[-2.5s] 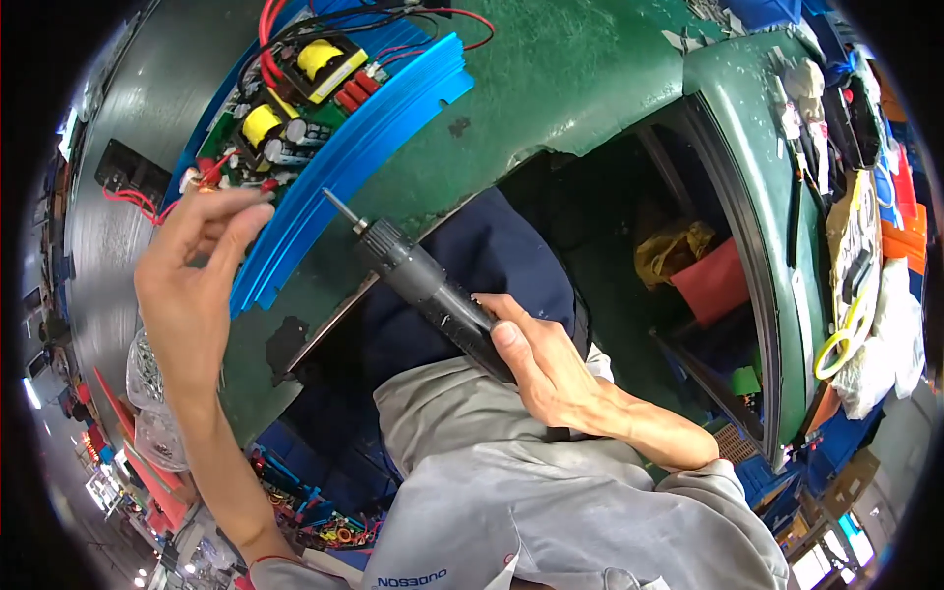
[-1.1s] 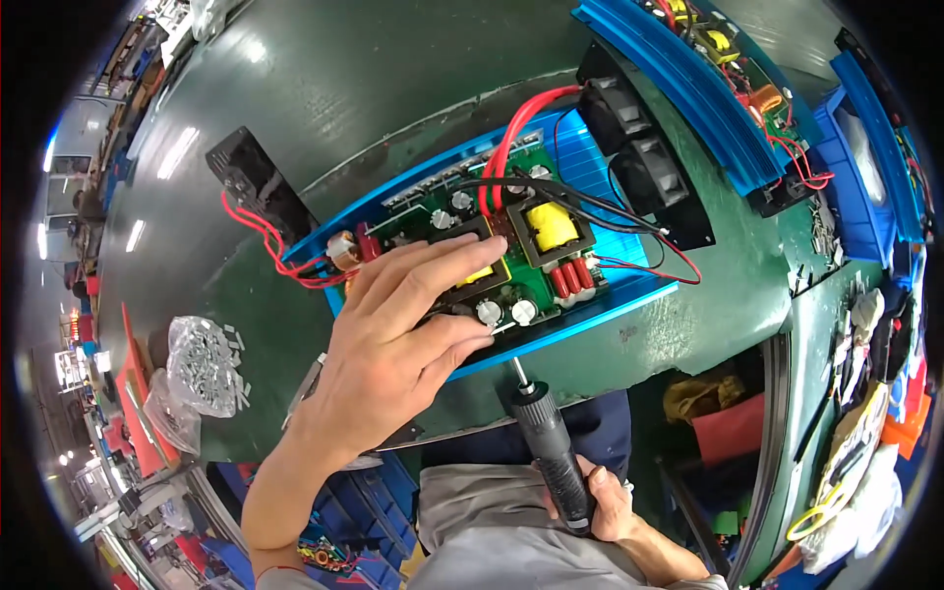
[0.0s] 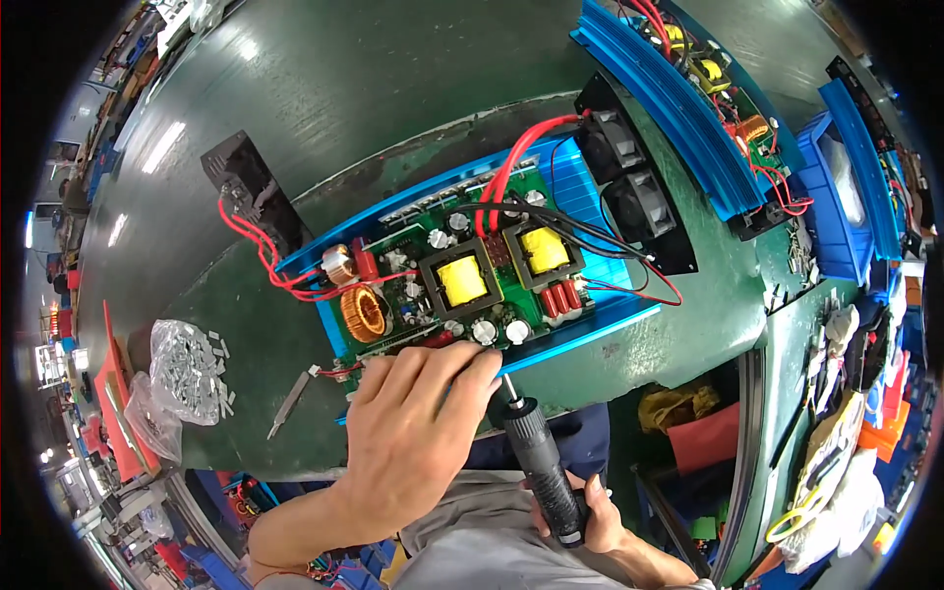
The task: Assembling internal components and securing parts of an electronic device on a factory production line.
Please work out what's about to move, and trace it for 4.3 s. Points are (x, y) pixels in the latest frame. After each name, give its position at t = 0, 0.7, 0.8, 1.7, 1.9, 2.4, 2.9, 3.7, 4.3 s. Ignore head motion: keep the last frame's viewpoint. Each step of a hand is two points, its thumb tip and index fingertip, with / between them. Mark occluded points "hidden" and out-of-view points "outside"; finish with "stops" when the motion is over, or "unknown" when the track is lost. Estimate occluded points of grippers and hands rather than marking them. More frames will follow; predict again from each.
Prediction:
black electric screwdriver: (540, 462) (537, 460) (559, 459) (545, 437) (516, 440) (501, 452) (497, 443) (518, 467) (522, 468)
blue inverter housing with circuit board: (475, 268) (463, 271) (465, 274) (461, 285) (461, 285) (461, 285) (461, 285) (467, 266) (456, 271)
left hand: (481, 394)/(482, 361) (475, 393)/(487, 351) (483, 397)/(494, 351) (213, 338)/(207, 324) (210, 333)/(206, 322) (198, 325)/(192, 319) (333, 342)/(339, 316) (426, 369)/(423, 353) (418, 399)/(434, 364)
right hand: (597, 473)/(517, 483) (583, 482)/(530, 493) (591, 477)/(539, 485) (579, 476)/(547, 461) (559, 477)/(530, 452) (537, 485)/(520, 454) (536, 479)/(519, 450) (564, 475)/(488, 496) (562, 485)/(501, 484)

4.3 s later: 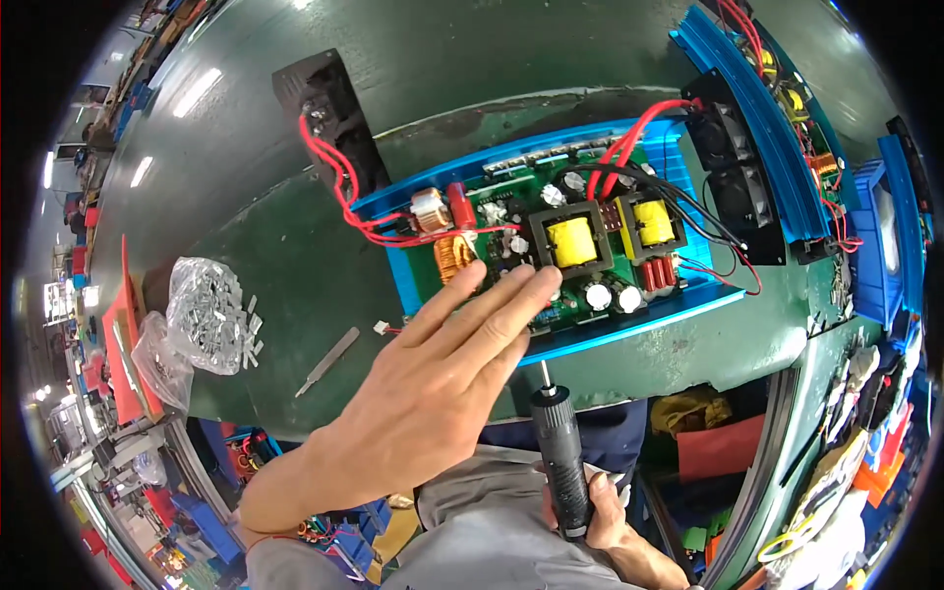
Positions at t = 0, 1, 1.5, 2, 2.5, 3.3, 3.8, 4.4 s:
black electric screwdriver: (562, 454) (533, 431) (526, 441) (529, 448) (546, 458) (538, 469) (583, 467) (601, 435)
blue inverter housing with circuit board: (549, 243) (546, 251) (546, 251) (546, 251) (556, 245) (549, 250) (555, 240) outside
left hand: (493, 373)/(518, 337) (226, 286)/(228, 276) (412, 316)/(409, 287) (441, 325)/(440, 307) (468, 345)/(465, 333) (459, 384)/(473, 352) (519, 357)/(511, 338) (601, 56)/(567, 37)
right hand: (604, 476)/(534, 468) (577, 474)/(554, 441) (555, 478)/(546, 444) (582, 450)/(513, 457) (591, 462)/(516, 472) (581, 486)/(514, 488) (620, 499)/(580, 472) (627, 473)/(603, 445)

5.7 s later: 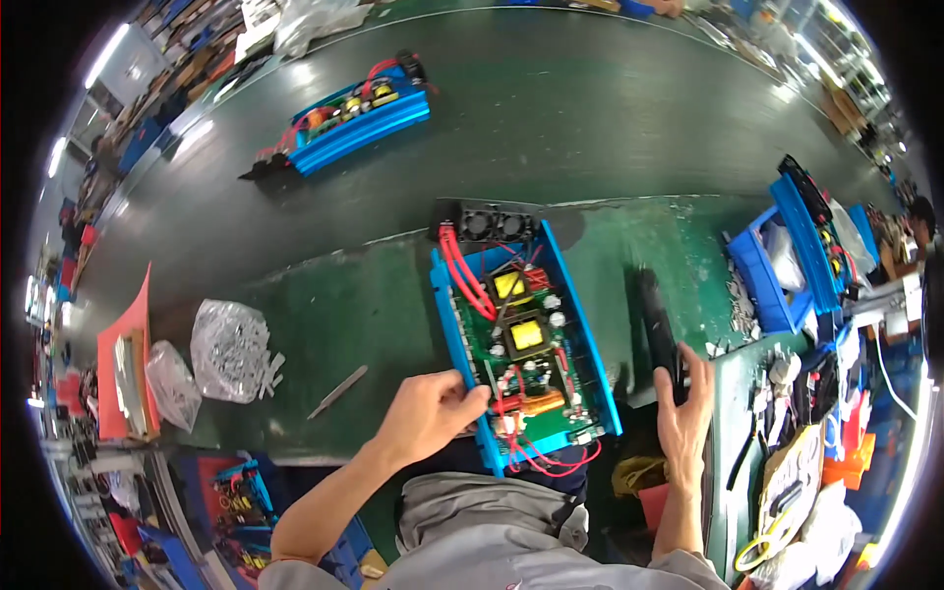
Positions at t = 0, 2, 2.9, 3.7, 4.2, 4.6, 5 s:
black electric screwdriver: (659, 332) hidden hidden (651, 300) stops
blue inverter housing with circuit board: (522, 347) (480, 328) (497, 327) (497, 327) (497, 327) (504, 343) (504, 344)
black end panel with twin fans: (490, 224) (384, 334) (432, 424) (384, 312) (426, 285) (388, 293) (380, 303)
black end panel with sockets: hidden (609, 255) (626, 267) stops
left hand: (479, 392)/(463, 407) (361, 305)/(400, 317) (422, 444)/(423, 383) (397, 332)/(384, 307) (410, 319)/(408, 274) (360, 356)/(325, 319) (428, 431)/(411, 403)
right hand: (664, 377)/(682, 350) (583, 297)/(583, 273) (440, 330)/(396, 306) (493, 321)/(479, 313) (611, 407)/(621, 394) (615, 405)/(643, 388) (617, 395)/(635, 379)

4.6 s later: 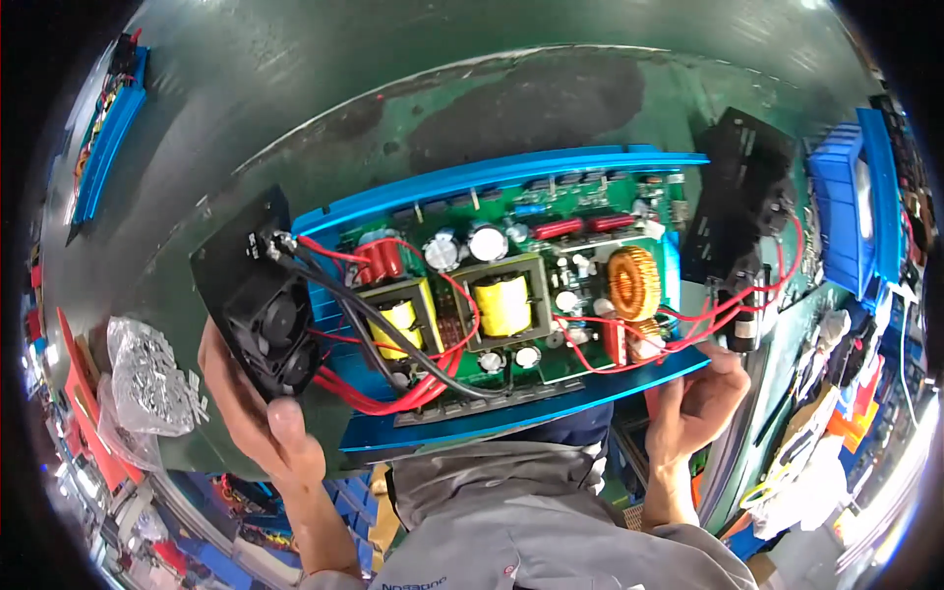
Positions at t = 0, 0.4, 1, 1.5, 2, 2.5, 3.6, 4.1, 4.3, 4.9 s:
blue inverter housing with circuit board: (501, 299) (501, 301) (475, 279) (470, 269) (421, 287) (388, 287) (471, 275) (470, 273) (472, 276) (476, 263)
black end panel with twin fans: (258, 295) (250, 327) stops
black end panel with sockets: (740, 199) (740, 199) (740, 199) (740, 199) (714, 167) (738, 240) (655, 164) (644, 172) (628, 168) (675, 226)
left hand: (261, 410)/(208, 331) (403, 442)/(368, 424) (360, 420)/(340, 422) (353, 417)/(333, 421) (341, 418)/(324, 419) (323, 413)/(304, 417) (323, 424)/(324, 419) (319, 433)/(317, 427) (310, 420)/(308, 418) (292, 446)/(274, 424)
right hand: (662, 371)/(704, 357) (668, 363)/(693, 340) (648, 336)/(666, 313) (646, 340)/(668, 315) (684, 291)/(714, 249) (686, 335)/(712, 312) (669, 212)/(644, 153) (672, 206)/(640, 154) (664, 198)/(630, 153) (668, 302)/(720, 237)

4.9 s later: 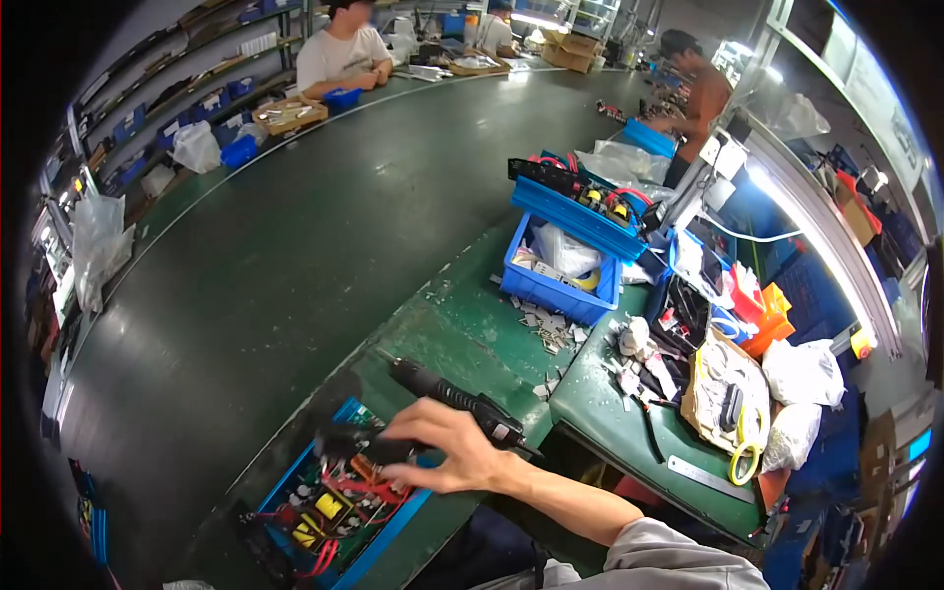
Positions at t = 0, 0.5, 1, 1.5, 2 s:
black end panel with sockets: (361, 444) (391, 417) (390, 448) stops
right hand: (388, 469)/(386, 431) (398, 452)/(392, 418) outside outside outside

